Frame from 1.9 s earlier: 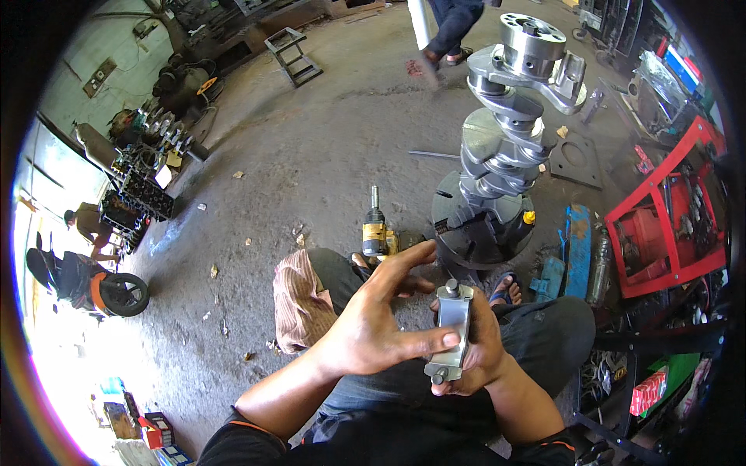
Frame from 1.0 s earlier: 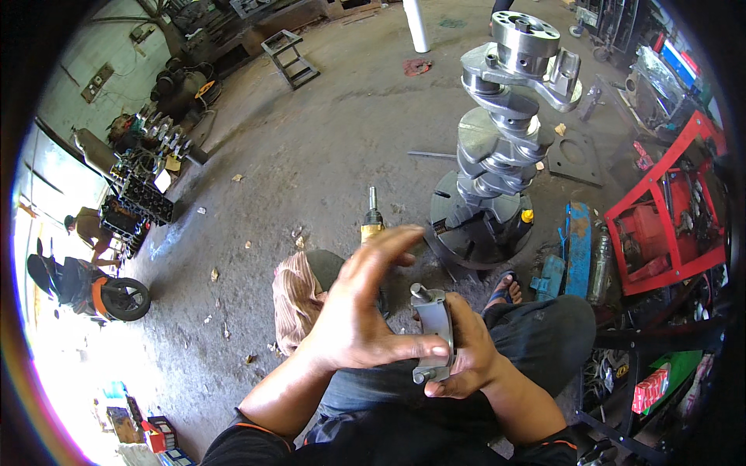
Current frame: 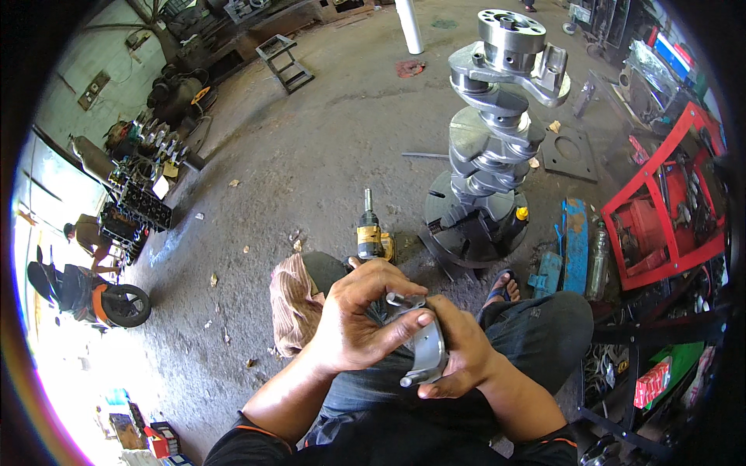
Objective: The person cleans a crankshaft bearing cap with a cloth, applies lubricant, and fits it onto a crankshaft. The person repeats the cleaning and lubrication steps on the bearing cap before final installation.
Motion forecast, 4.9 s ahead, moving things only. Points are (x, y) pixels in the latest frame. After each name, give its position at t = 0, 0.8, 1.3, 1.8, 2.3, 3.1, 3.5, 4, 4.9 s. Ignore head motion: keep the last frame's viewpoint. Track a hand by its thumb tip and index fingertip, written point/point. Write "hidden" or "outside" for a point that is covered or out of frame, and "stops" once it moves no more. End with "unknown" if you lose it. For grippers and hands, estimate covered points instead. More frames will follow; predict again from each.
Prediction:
steel connecting rod: (427, 341) (465, 347) (464, 338) (486, 281) (446, 288) (470, 300) (455, 301) (631, 264) (601, 225)
dark oil bottle with yellow nozzle: (509, 231) (509, 231) (509, 231) (509, 231) (509, 231) (509, 231) (509, 231) (509, 231) (525, 241)
left hand: (431, 322)/(422, 292) (420, 377)/(427, 316) (427, 342)/(411, 311) (447, 346)/(441, 307) (399, 315)/(447, 339) (428, 336)/(426, 327) (441, 408)/(451, 283) (521, 259)/(504, 241) (531, 247)/(516, 231)
right hand: (405, 397)/(413, 309) (559, 302)/(437, 337) (532, 279)/(438, 337) (549, 265)/(475, 229) (475, 301)/(453, 229) (487, 316)/(445, 278) (478, 333)/(448, 282) (655, 284)/(635, 228) (619, 237)/(604, 199)

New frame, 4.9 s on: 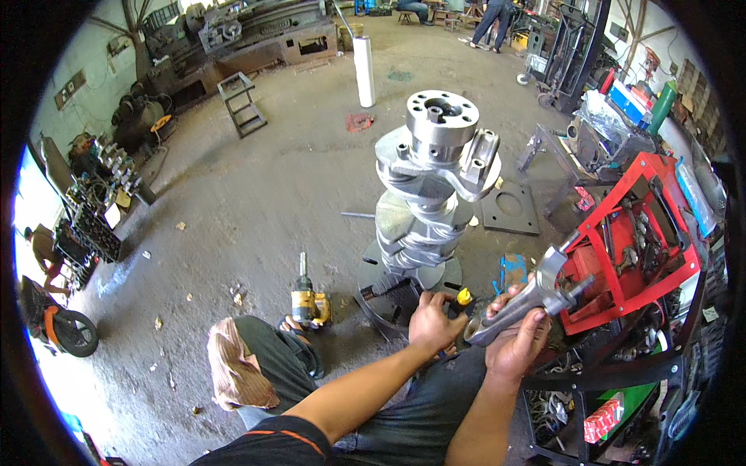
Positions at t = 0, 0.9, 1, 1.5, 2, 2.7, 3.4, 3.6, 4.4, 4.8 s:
steel connecting rod: (525, 303) (418, 375) (415, 376) (403, 367) (409, 364) (410, 363) (409, 360) (410, 360) (512, 308) (489, 311)
dark oil bottle with yellow nozzle: (453, 311) (362, 376) (367, 381) (378, 348) (376, 340) (373, 330) (357, 321) (355, 319) (400, 301) (405, 300)
left hand: (461, 314)/(446, 298) (318, 361)/(349, 342) (319, 367)/(360, 350) (332, 363)/(372, 339) unknown
right hand: (542, 316)/(531, 275) (395, 398)/(418, 354) (387, 397)/(413, 361) (379, 391)/(401, 345) (388, 393)/(405, 343) (385, 394)/(406, 346) (389, 390)/(407, 338) (389, 390)/(408, 340) (474, 336)/(505, 299) (456, 335)/(491, 297)

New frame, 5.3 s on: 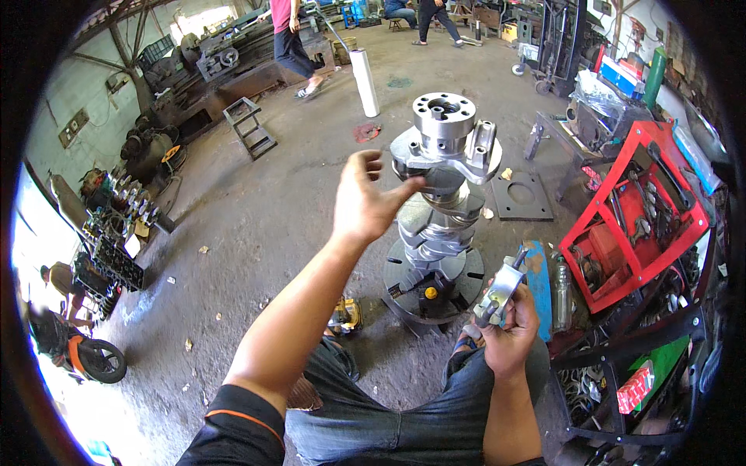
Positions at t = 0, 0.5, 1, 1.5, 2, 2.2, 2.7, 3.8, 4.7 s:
steel connecting rod: (499, 294) (495, 304) (492, 305) (480, 303) (479, 290) (478, 276) (473, 263) (533, 293) (533, 209)
left hand: (417, 184)/(375, 160) (427, 178)/(421, 144) (426, 183)/(421, 150) (423, 182)/(424, 149) (430, 179)/(414, 139) (425, 178)/(394, 144) (379, 211)/(368, 176) (495, 361)/(492, 224) (386, 258)/(353, 216)
right hand: (468, 315)/(498, 280) (476, 314)/(492, 292) (483, 305)/(487, 294) (462, 313)/(481, 287) (457, 305)/(476, 277) (461, 288)/(475, 265) (450, 283)/(469, 254) (477, 333)/(480, 298) (559, 245)/(561, 226)

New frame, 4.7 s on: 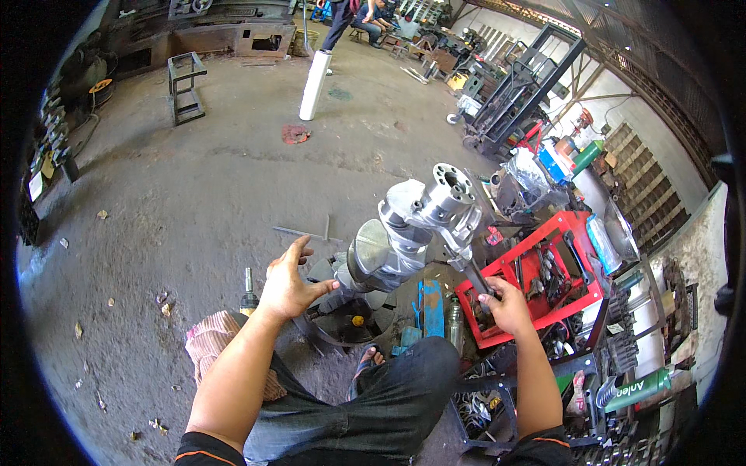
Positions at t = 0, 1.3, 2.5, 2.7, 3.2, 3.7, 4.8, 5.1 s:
steel connecting rod: (471, 268) (461, 239) (450, 240) stops
steel bearing cap: (469, 221) (469, 221) (473, 218) (537, 233) (461, 292) (431, 343) (436, 363) (431, 373)
pink striped cloth: (218, 347) (218, 347) (218, 347) (218, 347) (218, 347) (218, 347) (214, 393) (180, 373)
left hand: (335, 288)/(306, 237) (340, 275)/(308, 233) (341, 282)/(312, 246) (338, 284)/(312, 248) (349, 306)/(323, 267) (288, 334)/(269, 298) (246, 421)/(205, 377) (185, 380)/(186, 368)
right hand: (481, 297)/(484, 283) (469, 255)/(470, 231) (463, 237)/(472, 200) (569, 235)/(526, 216) (497, 309)/(435, 263) (437, 355)/(405, 307) (412, 413)/(416, 314) (412, 426)/(408, 321)

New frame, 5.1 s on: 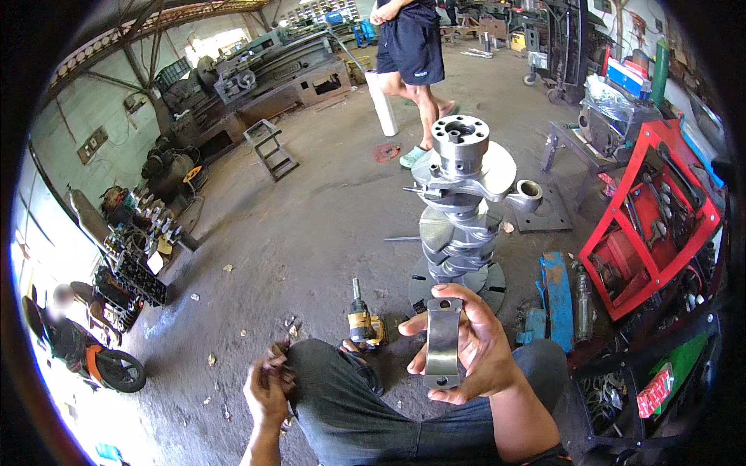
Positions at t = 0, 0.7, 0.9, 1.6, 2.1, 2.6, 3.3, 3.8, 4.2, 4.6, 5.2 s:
steel bearing cap: (443, 344) (403, 376) (402, 369) (412, 385) (405, 390) (445, 345) (446, 350) (442, 363) (442, 355) (442, 366) (451, 394)
pink striped cloth: (277, 367) (418, 330) (388, 322) (406, 337) (401, 344) (422, 398) (415, 414) (438, 393) (432, 376) (430, 380) (405, 401)
left hand: (275, 370)/(278, 361) (422, 351)/(413, 298) (373, 314)/(374, 302) (412, 366)/(413, 317) (407, 353)/(396, 320) (415, 401)/(422, 360) (410, 424)/(424, 378) (432, 412)/(444, 372) (424, 400)/(446, 354) (427, 416)/(442, 361) (398, 435)/(413, 392)
right hand: (435, 410)/(434, 288) (392, 402)/(392, 336) (388, 408)/(391, 336) (396, 417)/(385, 347) (382, 418)/(378, 345) (421, 414)/(426, 312) (425, 407)/(428, 316) (424, 424)/(422, 330) (419, 398)/(423, 318) (405, 408)/(424, 321) (427, 454)/(426, 349)

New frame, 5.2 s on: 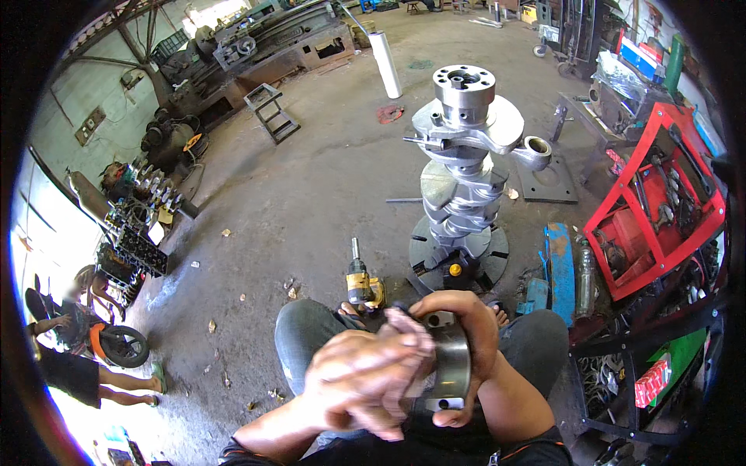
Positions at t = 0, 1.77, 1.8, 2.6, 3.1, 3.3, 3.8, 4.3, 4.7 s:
steel bearing cap: (449, 361) (459, 340) (460, 322) (467, 287) (424, 338) (421, 355) (430, 341) (394, 355) (394, 343)
pink striped cloth: (399, 367) (390, 366) (378, 362) (375, 338) (411, 394) (354, 413) (283, 335) (273, 337) (273, 337)
left hand: (390, 405)/(407, 357) (395, 390)/(408, 335) (392, 393)/(403, 338) (405, 372)/(383, 314) (419, 404)/(440, 359) (358, 416)/(399, 389) (312, 386)/(294, 330) (416, 365)/(371, 252) (390, 330)/(329, 236)
right hand: (420, 428)/(422, 309) (515, 362)/(405, 300) (522, 355)/(413, 296) (486, 341)/(438, 255) (416, 404)/(391, 305) (412, 413)/(388, 307) (414, 414)/(403, 289) (385, 416)/(365, 310) (378, 383)/(372, 286)

